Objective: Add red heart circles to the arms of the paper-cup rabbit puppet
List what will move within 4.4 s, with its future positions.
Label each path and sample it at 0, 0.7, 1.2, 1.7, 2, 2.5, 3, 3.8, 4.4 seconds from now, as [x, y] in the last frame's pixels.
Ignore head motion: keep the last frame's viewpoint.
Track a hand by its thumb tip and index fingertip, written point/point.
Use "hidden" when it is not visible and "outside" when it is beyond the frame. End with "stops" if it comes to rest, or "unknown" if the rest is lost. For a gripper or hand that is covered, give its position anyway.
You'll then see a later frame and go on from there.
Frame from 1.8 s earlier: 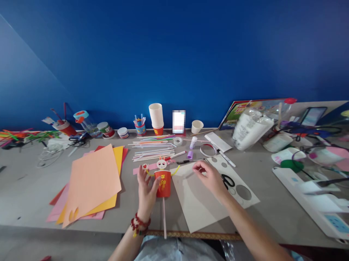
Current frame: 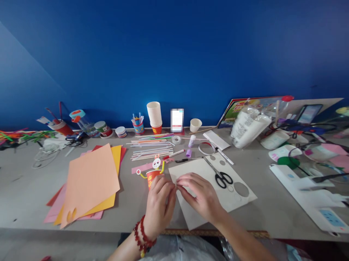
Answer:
white paper circle with red heart: [176, 186] [177, 186] [176, 184] [176, 183] [177, 185] [176, 186] [173, 186] [176, 183] [166, 179]
left hand: [173, 190]/[179, 192] [173, 191]/[179, 192] [174, 191]/[181, 192] [174, 190]/[181, 191] [173, 190]/[180, 192] [173, 189]/[178, 192] [167, 183]/[168, 193] [170, 183]/[170, 186] [161, 179]/[163, 181]
right hand: [181, 187]/[176, 187] [181, 186]/[177, 187] [181, 187]/[177, 189] [182, 188]/[176, 188] [183, 187]/[178, 188] [184, 186]/[180, 189] [189, 187]/[190, 190] [179, 180]/[181, 181] [198, 148]/[198, 147]

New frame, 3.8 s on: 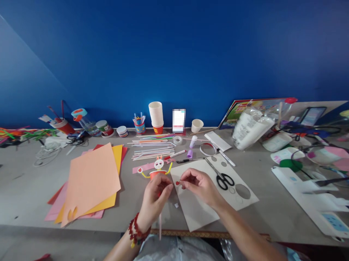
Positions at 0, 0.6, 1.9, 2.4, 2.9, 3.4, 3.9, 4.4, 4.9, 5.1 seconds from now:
red paper-cup rabbit puppet: [158, 175] [158, 175] [161, 172] [161, 171] [163, 173] [164, 174] [163, 173] [159, 172] [159, 173] [165, 172]
white paper circle with red heart: [178, 183] [167, 179] hidden hidden hidden hidden [175, 189] [171, 188] [170, 184] [168, 180]
purple and white glue stick: [193, 142] [193, 142] [202, 166] [198, 167] [196, 171] [195, 171] [203, 161] [203, 152] [196, 143] [196, 144]
left hand: [171, 183]/[171, 186] [162, 180]/[164, 181] [166, 186]/[172, 189] [168, 187]/[174, 188] [169, 191]/[175, 191] [169, 190]/[176, 191] [167, 191]/[174, 192] [163, 188]/[166, 192] [162, 186]/[165, 190] [164, 181]/[164, 186]
right hand: [180, 181]/[182, 182] [200, 148]/[199, 148] [197, 168]/[201, 165] [195, 167]/[196, 167] [193, 169]/[192, 168] [195, 170]/[194, 170] [201, 163]/[202, 161] [200, 154]/[202, 148] [194, 147]/[198, 141] [199, 150]/[202, 149]

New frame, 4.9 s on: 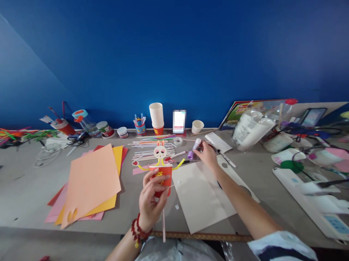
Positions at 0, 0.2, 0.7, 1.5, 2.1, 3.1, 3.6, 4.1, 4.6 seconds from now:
red paper-cup rabbit puppet: [161, 175] [167, 174] [168, 175] [168, 176] [168, 177] stops
white paper circle with red heart: [171, 186] [170, 182] [175, 184] [190, 161] [190, 161] [192, 162] stops
left hand: [164, 188]/[166, 192] [165, 183]/[166, 188] [169, 188]/[172, 189] [169, 189]/[174, 189] [169, 190]/[173, 191] [169, 192]/[174, 193] stops
right hand: [195, 149]/[199, 143] [201, 152]/[203, 151] [181, 181]/[183, 185] [193, 161]/[196, 166] [193, 161]/[196, 166] [189, 162]/[188, 165] [190, 162]/[191, 165] [190, 161]/[190, 164] [191, 165]/[191, 165]

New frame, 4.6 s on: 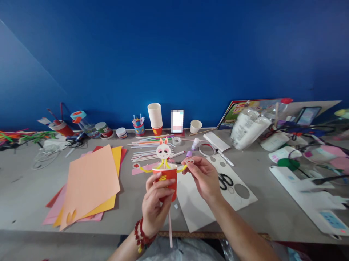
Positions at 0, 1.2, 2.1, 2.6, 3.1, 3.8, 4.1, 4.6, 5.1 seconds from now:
red paper-cup rabbit puppet: [166, 178] [166, 177] [168, 180] [162, 175] [159, 171] [162, 173] [160, 172] [159, 172] [164, 178]
white paper circle with red heart: [190, 162] [193, 165] [194, 165] [187, 159] [178, 145] [187, 152] [180, 147] [179, 146] [184, 152]
left hand: [167, 191]/[173, 193] [168, 183]/[160, 165] [170, 185]/[164, 167] [165, 178]/[158, 164] [163, 174]/[156, 160] [166, 177]/[159, 165] [163, 175]/[157, 163] [162, 175]/[155, 162] [166, 182]/[158, 165]
right hand: [188, 163]/[188, 163] [181, 174]/[182, 163] [188, 170]/[187, 171] [167, 191]/[169, 183] [164, 201]/[167, 207] [167, 199]/[167, 203] [165, 201]/[167, 208] [165, 199]/[167, 206] [186, 180]/[182, 178]

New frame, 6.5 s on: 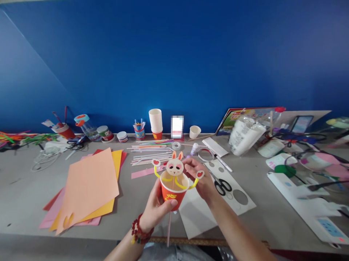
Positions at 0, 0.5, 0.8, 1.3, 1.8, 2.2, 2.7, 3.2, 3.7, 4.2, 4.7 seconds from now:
white paper circle with red heart: [200, 174] [203, 176] [206, 185] [203, 176] [204, 170] [205, 169] [206, 172] [209, 173] [211, 178] [208, 182] [210, 181]
left hand: [176, 198]/[171, 175] [176, 198]/[171, 175] [176, 197]/[171, 176] [172, 192]/[167, 171] [157, 180]/[158, 176] [157, 180]/[159, 177] [157, 178]/[159, 177] [157, 180]/[159, 171] [161, 177]/[164, 174] [164, 181]/[169, 171] [163, 180]/[168, 172]
right hand: [185, 165]/[182, 166] [179, 161]/[184, 167] [181, 158]/[183, 163] [177, 187]/[176, 166] [181, 185]/[179, 165] [181, 185]/[180, 163] [181, 187]/[179, 167] [182, 190]/[180, 167] [181, 194]/[180, 167] [179, 200]/[178, 170] [181, 199]/[179, 169]

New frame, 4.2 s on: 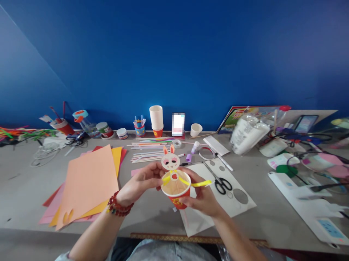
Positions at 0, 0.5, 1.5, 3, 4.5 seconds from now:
red paper-cup rabbit puppet: [177, 188] [178, 188] [176, 187] [169, 188] [172, 188]
white paper circle with red heart: [209, 182] [212, 181] [208, 181] [198, 183] [180, 177]
left hand: [164, 181]/[170, 170] [163, 179]/[169, 171] [163, 178]/[169, 169] [161, 186]/[164, 168] [169, 196]/[171, 174]
right hand: [180, 200]/[179, 169] [182, 198]/[180, 168] [180, 197]/[179, 168] [187, 187]/[187, 185] [185, 185]/[189, 188]

